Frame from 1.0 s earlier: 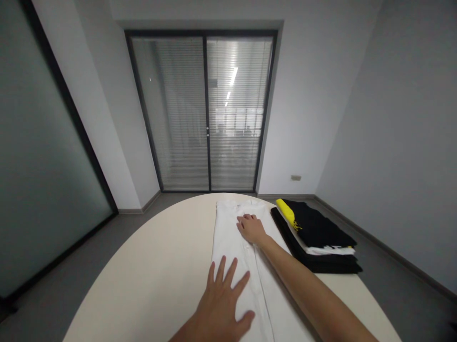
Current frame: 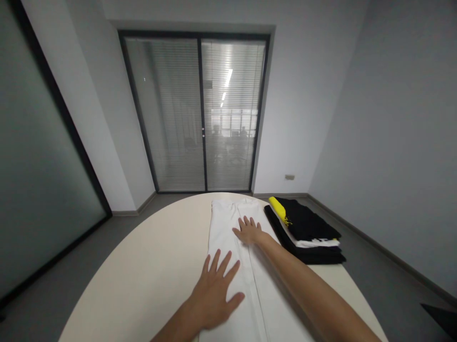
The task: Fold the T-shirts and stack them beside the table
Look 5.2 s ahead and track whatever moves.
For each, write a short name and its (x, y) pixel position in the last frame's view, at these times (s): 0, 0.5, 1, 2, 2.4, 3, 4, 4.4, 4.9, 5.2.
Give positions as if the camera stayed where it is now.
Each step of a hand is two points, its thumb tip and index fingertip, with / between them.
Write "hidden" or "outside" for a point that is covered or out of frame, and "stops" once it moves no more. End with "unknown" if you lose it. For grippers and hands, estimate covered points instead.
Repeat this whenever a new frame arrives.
white garment: (246, 266) (241, 263) (241, 258) (239, 269) (239, 278) (240, 286) (238, 283) (241, 279) (239, 268) (236, 255)
right hand: (234, 228)/(239, 220) (230, 219)/(237, 212) (243, 225)/(235, 222) (242, 226)/(238, 227) (246, 240)/(238, 227) (248, 254)/(246, 241) (251, 271)/(248, 269) outside/(262, 334) (244, 298)/(240, 292) (250, 248)/(243, 244)

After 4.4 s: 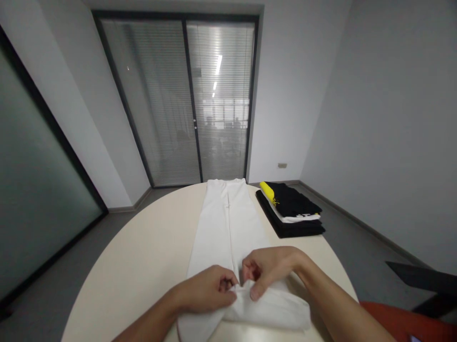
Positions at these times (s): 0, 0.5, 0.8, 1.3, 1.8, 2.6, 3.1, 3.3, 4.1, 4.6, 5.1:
white garment: (232, 249) (230, 241) (228, 231) (228, 228) (228, 225) (227, 257) (231, 263) (230, 263) (228, 248) (225, 241) (226, 259)
left hand: (233, 300)/(238, 298) (230, 257)/(222, 262) (211, 252)/(211, 238) (200, 243)/(203, 227) (211, 267)/(218, 256) (207, 312)/(206, 303) (192, 297)/(202, 279) (197, 273)/(195, 275) (199, 223)/(196, 214) (212, 311)/(213, 285) (207, 336)/(213, 333)
right hand: (254, 307)/(250, 289) (235, 264)/(232, 260) (241, 224)/(235, 222) (233, 253)/(230, 244) (241, 255)/(236, 252) (251, 323)/(247, 318) (257, 280)/(258, 266) (258, 276)/(258, 265) (244, 222)/(239, 216) (245, 303)/(235, 275) (255, 339)/(251, 324)

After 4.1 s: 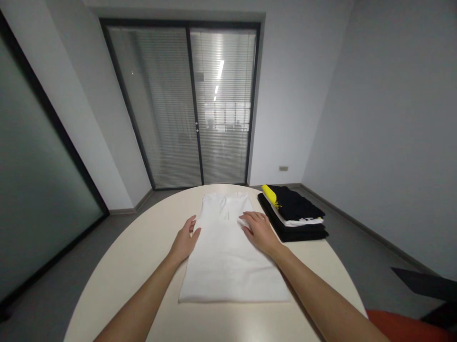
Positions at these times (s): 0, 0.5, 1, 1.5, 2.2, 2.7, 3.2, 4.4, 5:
white garment: (230, 252) (228, 245) (228, 263) (231, 265) (231, 274) (231, 275) (233, 279) (233, 285) (234, 284)
left hand: (201, 226)/(198, 217) (214, 317)/(215, 290) outside/(215, 340) (226, 303)/(232, 296) (193, 266)/(197, 263) (198, 233)/(199, 225) (196, 256)/(203, 248) (200, 242)/(200, 243) (197, 233)/(196, 225)
right hand: (246, 225)/(241, 219) (247, 309)/(237, 280) outside/(254, 331) outside (259, 260)/(257, 254) (250, 231)/(246, 225) (258, 259)/(248, 241) (259, 241)/(255, 240) (255, 226)/(250, 222)

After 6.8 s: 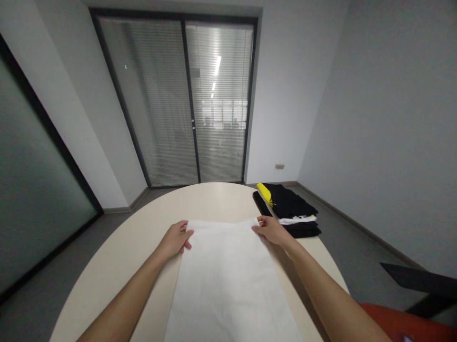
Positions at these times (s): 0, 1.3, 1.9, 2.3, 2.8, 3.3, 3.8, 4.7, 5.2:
white garment: (228, 279) (224, 253) (224, 269) (225, 269) (226, 268) (224, 257) (222, 256) (226, 262) (230, 262)
left hand: (197, 231)/(194, 230) (186, 221)/(188, 216) (176, 285)/(183, 279) (179, 261)/(184, 259) (189, 239)/(190, 236) (210, 235)/(210, 220) (223, 259)/(218, 232) (213, 254)/(215, 235) (223, 273)/(221, 241)
right hand: (253, 228)/(255, 226) (261, 216)/(262, 214) (276, 271)/(274, 261) (261, 246)/(258, 251) (250, 228)/(253, 236) (235, 224)/(232, 217) (223, 259)/(220, 232) (240, 230)/(238, 219) (231, 244)/(229, 228)

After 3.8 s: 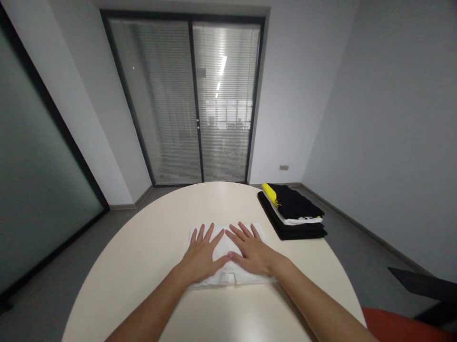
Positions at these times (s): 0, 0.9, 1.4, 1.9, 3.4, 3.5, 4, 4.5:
white garment: (228, 255) (232, 260) (236, 260) (237, 258) hidden (291, 207) stops
left hand: (229, 257)/(224, 231) (220, 252)/(221, 234) (228, 271)/(227, 239) (239, 286)/(242, 253) (222, 251)/(219, 236) (221, 249)/(220, 237) (216, 241)/(215, 227) (220, 247)/(218, 231)
right hand: (229, 257)/(226, 231) (246, 229)/(243, 218) (237, 243)/(234, 227) (245, 234)/(250, 236) unknown

